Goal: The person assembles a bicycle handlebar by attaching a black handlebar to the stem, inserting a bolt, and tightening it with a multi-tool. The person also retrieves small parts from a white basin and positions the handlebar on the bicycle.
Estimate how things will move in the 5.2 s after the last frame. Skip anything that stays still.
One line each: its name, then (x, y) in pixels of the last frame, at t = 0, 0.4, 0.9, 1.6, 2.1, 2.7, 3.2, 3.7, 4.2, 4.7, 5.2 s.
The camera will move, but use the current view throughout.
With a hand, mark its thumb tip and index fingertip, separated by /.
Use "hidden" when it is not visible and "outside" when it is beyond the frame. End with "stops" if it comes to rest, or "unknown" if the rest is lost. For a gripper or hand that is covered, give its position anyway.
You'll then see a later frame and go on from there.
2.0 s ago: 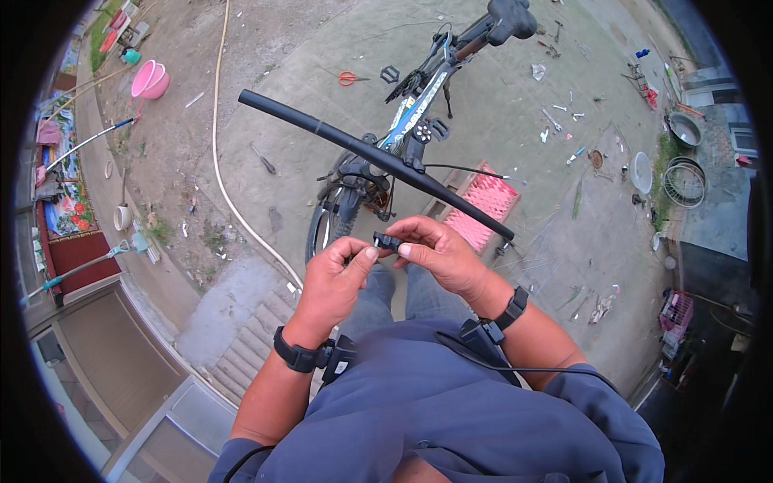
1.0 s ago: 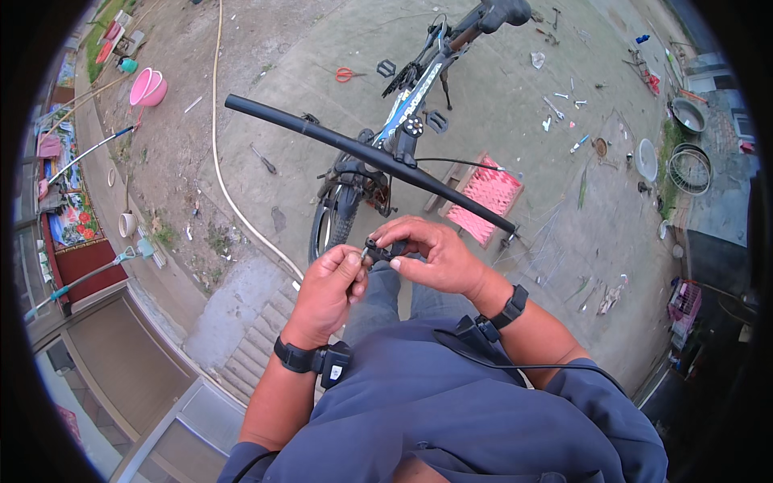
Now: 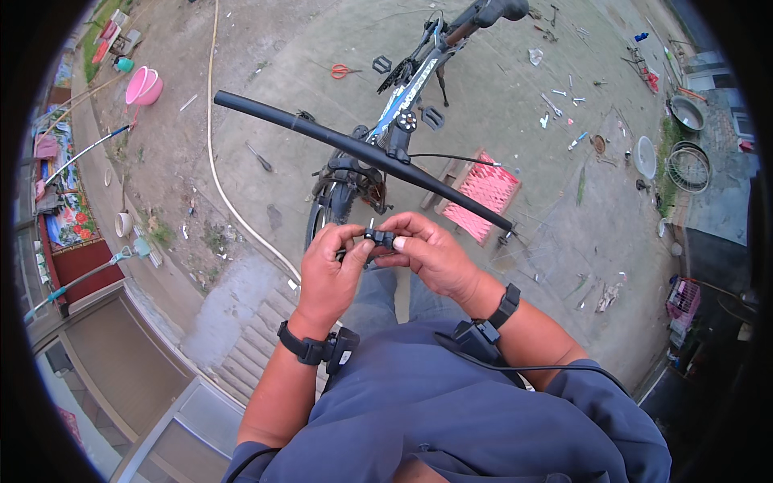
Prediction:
black stem clamp faceplate: (382, 239) (389, 206) (392, 175) stops
small silver bolt: (371, 227) (381, 193) (386, 167) (386, 165) (384, 172) (382, 176) (382, 174) (381, 176) (381, 178) (381, 172) (382, 171)
left hand: (368, 243)/(360, 234) (373, 209)/(369, 205) (380, 179)/(375, 177) (383, 174)/(375, 174) (381, 177)/(371, 180) (380, 185)/(375, 193) (377, 178)/(378, 191) (376, 181)/(379, 188) (385, 187)/(374, 188) (384, 179)/(374, 182) (386, 179)/(376, 183)
right hand: (397, 239)/(381, 226) (403, 213)/(390, 199) (401, 186)/(405, 170) (392, 190)/(404, 154) (394, 183)/(403, 151) (392, 181)/(402, 152) (393, 190)/(401, 147) (394, 192)/(393, 141) (394, 192)/(394, 143) (392, 190)/(392, 138) (392, 190)/(390, 137)

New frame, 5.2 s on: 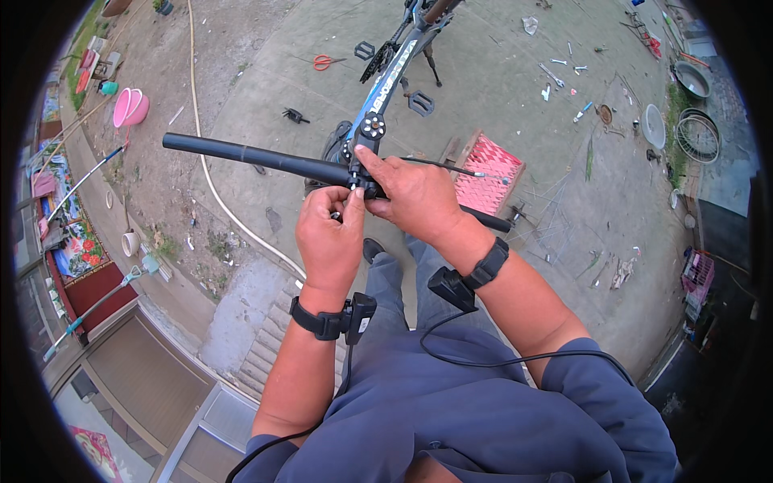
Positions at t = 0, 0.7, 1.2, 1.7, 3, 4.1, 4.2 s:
left hand: (359, 194)/(349, 200) (358, 195)/(351, 202) (356, 193)/(345, 200) (355, 193)/(344, 198) (344, 190)/(356, 202) stops

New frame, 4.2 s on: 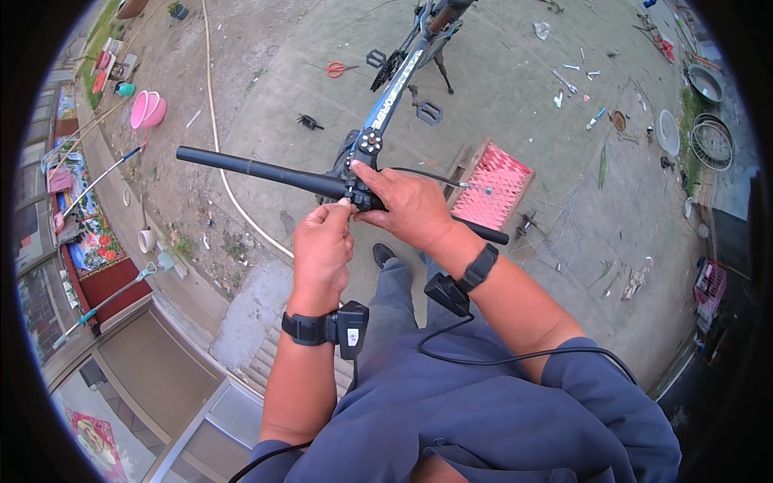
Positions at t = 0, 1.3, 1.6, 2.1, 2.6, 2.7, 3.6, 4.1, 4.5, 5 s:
small silver bolt: hidden hidden hidden hidden hidden hidden hidden (390, 277) (363, 219) (372, 195)
left hand: (345, 202)/(353, 213) (351, 210)/(342, 208) (328, 214)/(328, 220) (326, 256)/(327, 236) (363, 291)/(375, 269) (373, 297)/(381, 279) (383, 301)/(376, 288) (385, 288)/(381, 280) (361, 230)/(368, 224) (368, 206)/(377, 204)
right hand: (364, 218)/(358, 165) (362, 220)/(360, 165) (364, 226)/(360, 162) (381, 226)/(382, 164) (391, 245)/(353, 261) (389, 249)/(353, 261) (401, 282)/(388, 291) (399, 267)/(396, 270) (415, 249)/(407, 249) (433, 245)/(424, 245)

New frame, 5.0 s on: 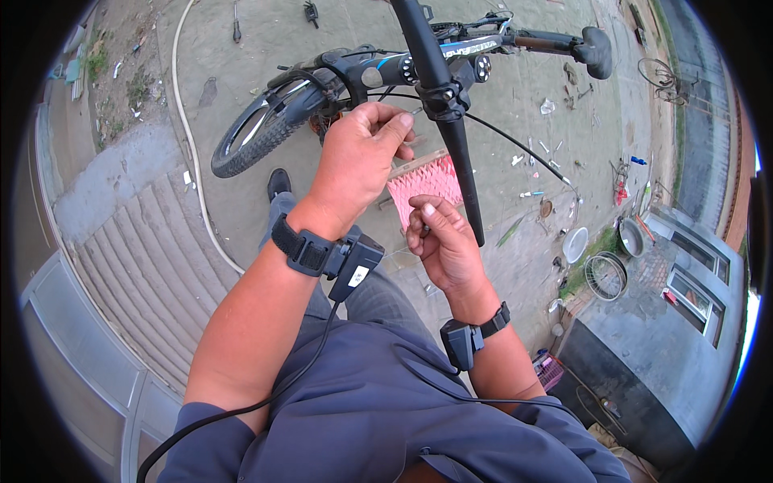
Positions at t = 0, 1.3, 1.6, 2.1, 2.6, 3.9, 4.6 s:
left hand: (407, 117)/(407, 124) (418, 122)/(416, 123) (416, 120)/(412, 128) (413, 118)/(417, 124) (413, 115)/(421, 127) (420, 117)/(421, 128) (422, 120)/(427, 132)
right hand: (428, 207)/(413, 200) (432, 205)/(416, 200) (434, 208)/(418, 202) (486, 205)/(444, 197) (490, 202)/(450, 183) (483, 185)/(453, 168) (485, 186)/(456, 170)

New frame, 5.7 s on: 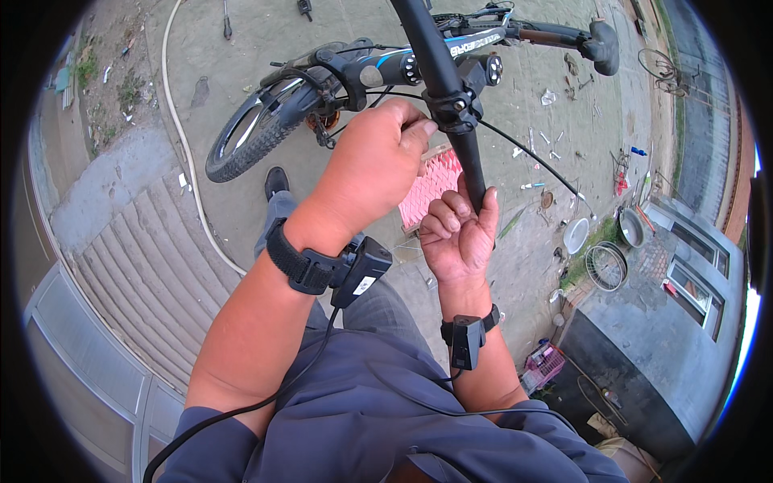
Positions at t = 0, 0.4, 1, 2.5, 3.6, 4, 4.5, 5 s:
small silver bolt: (434, 122) (431, 126) (426, 122) (397, 114) (446, 142) (464, 154) stops
black handlebar: (453, 109) (451, 110) (442, 110) (393, 95) (499, 140) (514, 149) (517, 154) (510, 155)
left hand: (428, 128)/(422, 133) (428, 132)/(421, 133) (427, 129)/(417, 131) (397, 115)/(401, 127) (420, 177)/(430, 196) (452, 154)/(466, 181) (456, 157)/(463, 182) (454, 160)/(460, 183)
right hand: (496, 189)/(466, 174) (496, 189)/(466, 174) (493, 187)/(465, 172) (475, 192)/(445, 195) (476, 177)/(534, 150) (474, 176)/(535, 142) (501, 183)/(530, 146) (496, 185)/(517, 157)

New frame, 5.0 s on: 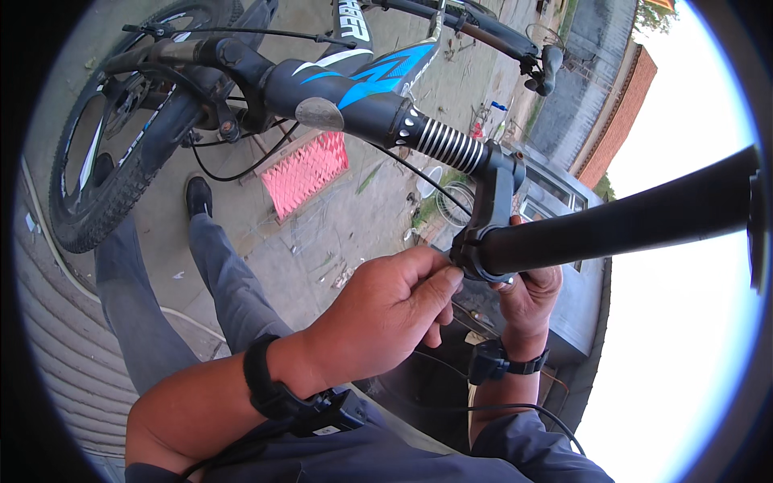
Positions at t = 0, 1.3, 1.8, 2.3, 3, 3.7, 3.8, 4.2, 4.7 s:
small silver bolt: (459, 266) (459, 263) (459, 264) (452, 262) (434, 254) hidden hidden hidden hidden
black handlebar: (490, 251) (494, 249) (492, 247) (474, 237) (446, 228) (438, 223) (437, 222) (440, 219) (438, 215)
left hand: (452, 277)/(453, 297) (456, 273)/(455, 290) (455, 271)/(453, 285) (441, 262)/(441, 277) (427, 255)/(427, 268) (419, 252)/(423, 266) (416, 250)/(422, 264) (418, 250)/(420, 260) (366, 248)/(361, 252)
right hand: (483, 294)/(492, 247) (487, 284)/(492, 244) (487, 284)/(493, 237) (475, 274)/(496, 209) (439, 269)/(488, 198) (433, 266)/(479, 196) stops

